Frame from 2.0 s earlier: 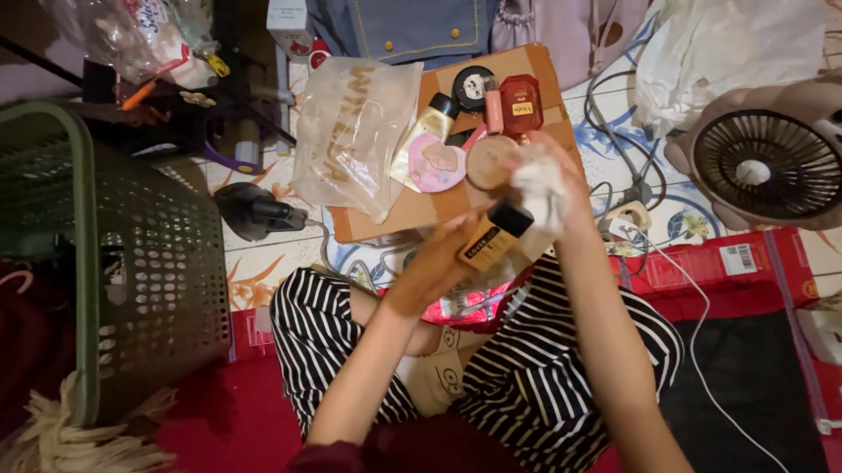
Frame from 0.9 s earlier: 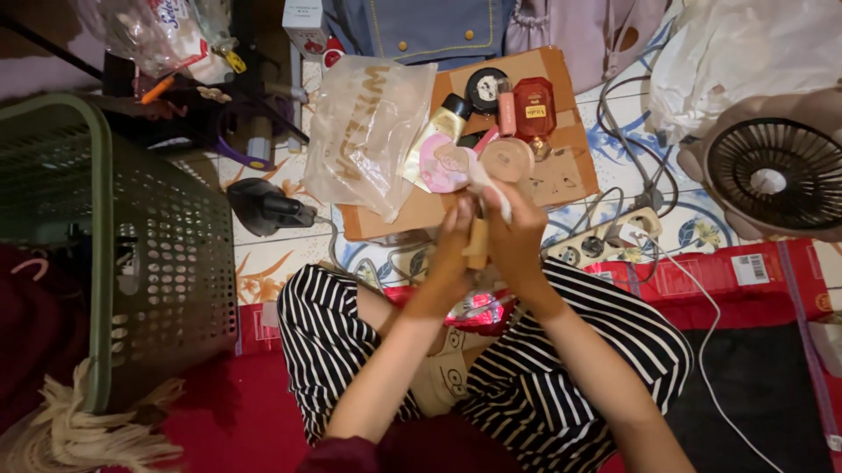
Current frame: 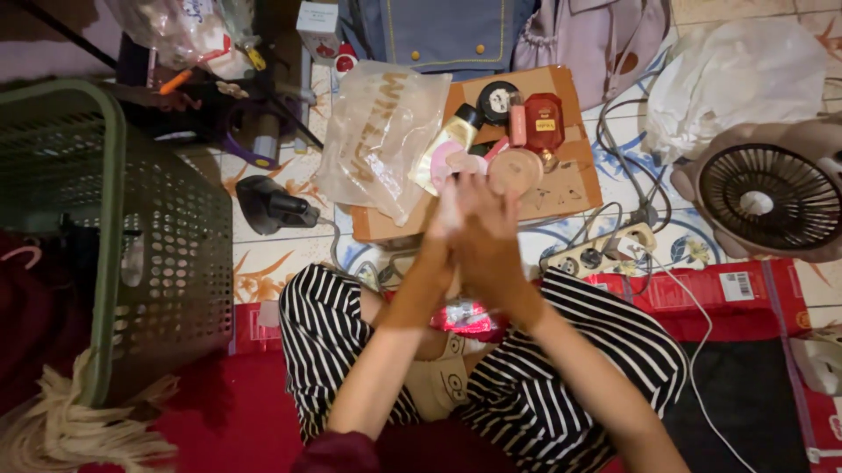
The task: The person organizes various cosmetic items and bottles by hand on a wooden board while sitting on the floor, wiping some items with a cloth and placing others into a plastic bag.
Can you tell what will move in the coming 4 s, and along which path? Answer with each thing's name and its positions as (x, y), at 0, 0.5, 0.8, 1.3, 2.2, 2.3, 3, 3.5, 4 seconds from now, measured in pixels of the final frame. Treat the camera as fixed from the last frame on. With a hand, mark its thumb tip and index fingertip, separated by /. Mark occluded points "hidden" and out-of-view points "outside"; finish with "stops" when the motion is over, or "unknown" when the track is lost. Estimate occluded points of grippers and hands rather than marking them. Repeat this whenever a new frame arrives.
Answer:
beige foundation bottle with black cap: (464, 209) (467, 229) (432, 192) (443, 195) (442, 174) (443, 168) (398, 158) (365, 151) (365, 151)
crumpled white wipe: (458, 177) (483, 169) (457, 158) (479, 142) (486, 166) (481, 161) (433, 158) (469, 165) (510, 182)
small pink mirror: (446, 160) (446, 160) (446, 160) (446, 160) (446, 160) (446, 160) (446, 160) (440, 185) (451, 199)
left hand: (456, 189)/(479, 187) (459, 179)/(486, 199) (425, 186)/(447, 179) (432, 198)/(461, 189) (417, 172)/(411, 172) (424, 175)/(400, 152) (405, 169)/(398, 171) (427, 192)/(420, 173) (411, 197)/(426, 173)
right hand: (449, 232)/(445, 194) (461, 183)/(490, 196) (451, 175)/(449, 154) (464, 169)/(473, 157) (464, 159)/(474, 166) (463, 161)/(477, 164) (426, 162)/(426, 148) (447, 216)/(468, 179) (475, 173)/(481, 180)

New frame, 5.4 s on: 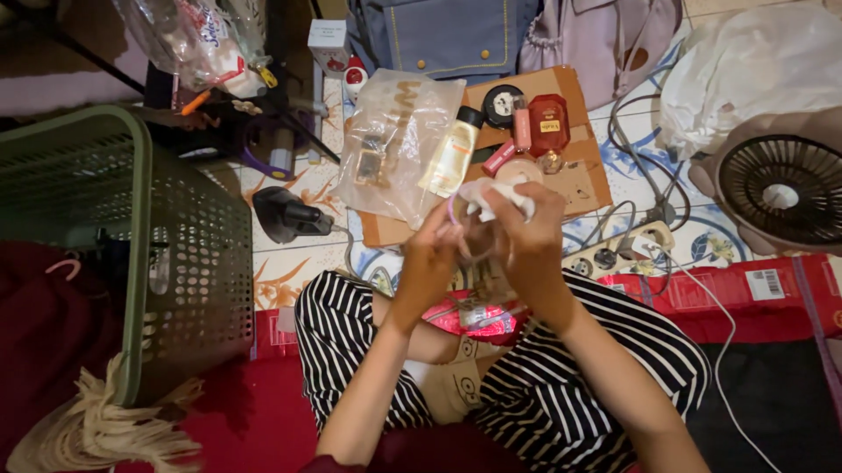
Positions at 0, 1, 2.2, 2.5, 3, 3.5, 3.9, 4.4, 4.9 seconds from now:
crumpled white wipe: (497, 198) (503, 176) stops
small pink mirror: (476, 221) (424, 205) (331, 245) (328, 249) (379, 247) (379, 251) (374, 241) (368, 239) (389, 245)
white and purple toothbrush: hidden hidden hidden (487, 293) (491, 268) (498, 231) (533, 218) (520, 236) (500, 227)
left hand: (462, 231)/(465, 193) (409, 218)/(404, 198) (426, 266)/(417, 230) (418, 258)/(408, 218) (413, 234)/(421, 230) (356, 232)/(372, 240) (357, 221)/(363, 233) (359, 221)/(363, 232) (381, 217)/(395, 237)
right hand: (499, 207)/(488, 192) (497, 172)/(511, 143) (506, 310)/(512, 297) (488, 301)/(494, 291) (501, 279)/(488, 276) (566, 235)/(522, 233) (595, 225)/(570, 229) (582, 221)/(568, 236) (567, 216)/(539, 225)

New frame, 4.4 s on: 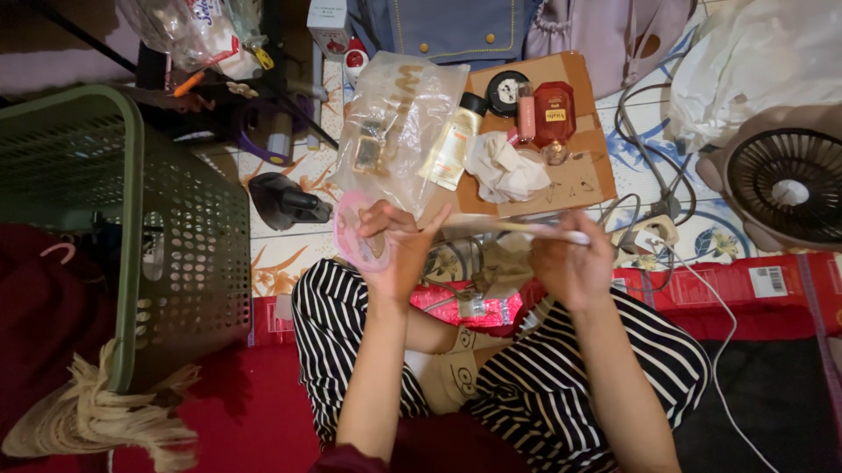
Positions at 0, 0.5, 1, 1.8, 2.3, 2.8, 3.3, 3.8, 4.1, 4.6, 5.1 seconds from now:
beige foundation bottle with black cap: (368, 147) (368, 147) (368, 147) (368, 147) (368, 147) (393, 153) (484, 132) stops
small pink mirror: (359, 231) (380, 238) (392, 229) (385, 232) (363, 195) (364, 197) (379, 180) (456, 165) (464, 186) (454, 175) (454, 175)
white and purple toothbrush: (520, 227) (499, 218) (511, 216) (496, 203) (425, 213) (446, 235) (529, 115) (547, 83) (550, 113) (534, 117) (448, 127)
translucent WILLDA plastic bag: (400, 130) (400, 130) (400, 130) (400, 130) (413, 125) (409, 128) (404, 125) (398, 129) (398, 129) (397, 132) (359, 122)
left hand: (355, 209)/(360, 222) (378, 206)/(392, 227) (392, 208)/(404, 230) (361, 199)/(387, 212) (353, 165)/(357, 161) (352, 165)/(359, 165) (351, 170)/(339, 147) (465, 177)/(446, 142) (476, 202)/(456, 164) (380, 166)/(361, 175) (341, 157)/(329, 150)
right hand: (584, 213)/(569, 229) (568, 208)/(540, 217) (591, 207)/(554, 219) (481, 201)/(471, 199) (429, 158)/(426, 149) (389, 168)/(397, 154) (550, 80)/(527, 89) (597, 121)/(600, 124) (545, 161)/(549, 142) (548, 162)/(557, 145) (500, 171)/(492, 157)

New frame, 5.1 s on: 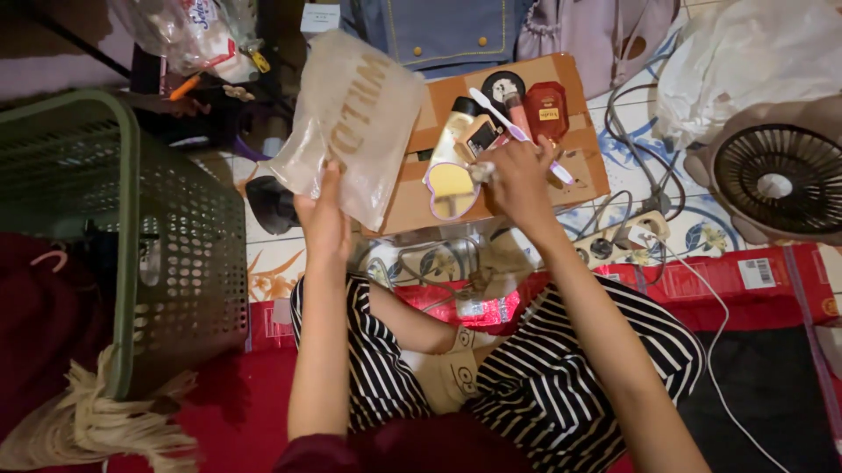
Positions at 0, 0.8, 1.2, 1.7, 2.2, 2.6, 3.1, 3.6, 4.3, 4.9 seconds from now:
crumpled white wipe: (483, 171) (558, 94) (541, 137) (562, 166) (571, 137) (529, 168) (549, 164) (534, 116) (343, 226) (348, 224)
translucent WILLDA plastic bag: (353, 127) (433, 198) (435, 221) (440, 230) (422, 224) (400, 234) (402, 230) (395, 202) (393, 206) (403, 208)
left hand: (335, 163)/(323, 156) (386, 245)/(395, 218) (389, 295)/(373, 211) (355, 240)/(362, 231) (307, 225)/(332, 230) (315, 224)/(329, 242) (301, 228)/(318, 236) (298, 199)/(328, 200) (316, 219)/(358, 199) (335, 214)/(361, 208)
right hand: (493, 174)/(485, 160) (556, 88)/(555, 72) (502, 150)/(519, 128) (545, 174)/(529, 169) (540, 130)/(540, 139) (487, 181)/(501, 167) (502, 178)/(512, 164) (478, 124)/(494, 109) (358, 213)/(339, 171) (370, 244)/(344, 217)

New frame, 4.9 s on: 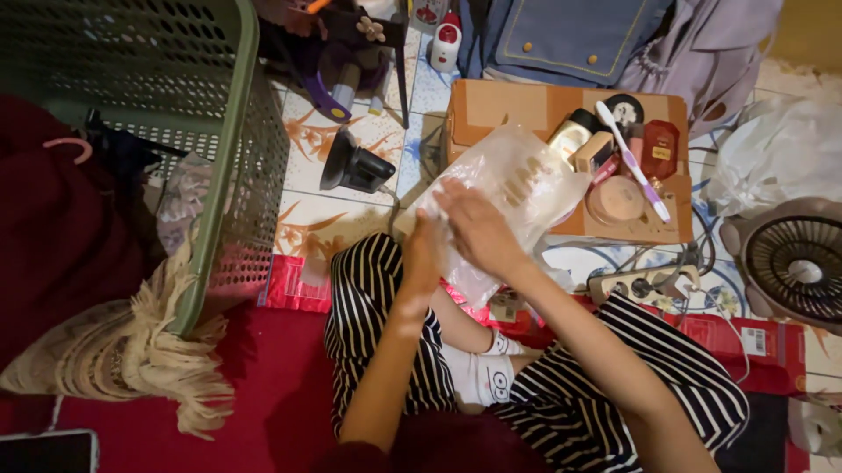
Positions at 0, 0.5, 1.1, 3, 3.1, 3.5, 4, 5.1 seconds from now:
crumpled white wipe: (434, 204) (428, 197) (437, 217) (500, 85) (463, 124) (451, 164) (432, 175) (508, 131)
translucent WILLDA plastic bag: (503, 204) (501, 205) (497, 217) (466, 189) (474, 210) (494, 210) (497, 207) (450, 176)
left hand: (424, 190)/(444, 190) (417, 236)/(417, 232) (414, 244)/(421, 242) (451, 257)/(467, 262) (498, 279)/(485, 264) (429, 198)/(427, 202) (423, 207)/(422, 207) (435, 199)/(424, 196)
right hand: (448, 230)/(434, 195) (444, 230)/(426, 211) (473, 229)/(463, 210) (511, 120)/(495, 109) (482, 154)/(470, 141) (464, 179)/(455, 167) (464, 160)/(459, 162) (506, 168)/(498, 152)

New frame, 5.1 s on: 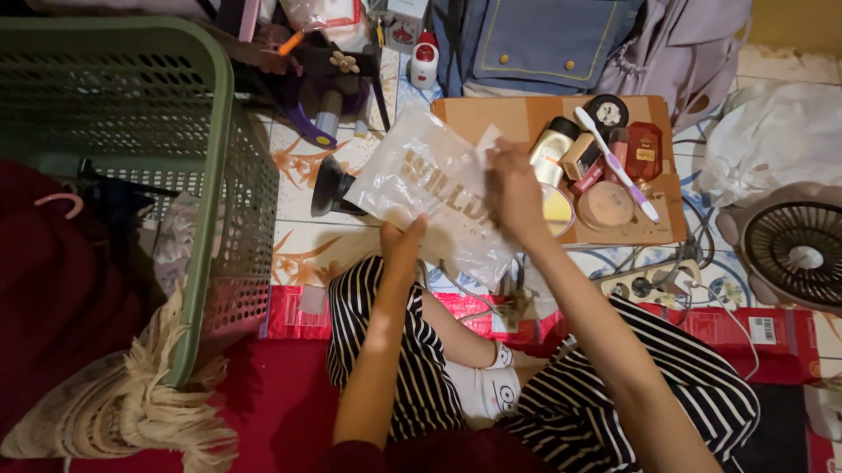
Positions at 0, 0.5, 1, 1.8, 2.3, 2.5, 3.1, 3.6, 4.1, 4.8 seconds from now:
crumpled white wipe: (489, 145) (432, 229) (607, 151) (478, 180) (408, 200) (470, 163) (460, 162) (473, 137) (440, 155) (456, 160)
translucent WILLDA plastic bag: (437, 192) (435, 188) (481, 127) (468, 189) (493, 190) (477, 194) (482, 195) (464, 208) (460, 226) (450, 218)
left hand: (424, 216)/(413, 214) (411, 205)/(402, 207) (464, 209)/(466, 182) (492, 268)/(492, 226) (423, 224)/(411, 211) (422, 232)/(402, 218) (425, 227)/(416, 220) (402, 229)/(405, 221) (395, 235)/(402, 244) (385, 224)/(393, 225)
right hand: (490, 181)/(481, 166) (464, 241)/(454, 229) (602, 182)/(610, 158) (491, 212)/(473, 192) (424, 220)/(415, 207) (472, 190)/(463, 177) (475, 194)/(460, 173) (478, 170)/(468, 157) (462, 175)/(452, 169) (478, 186)/(473, 175)

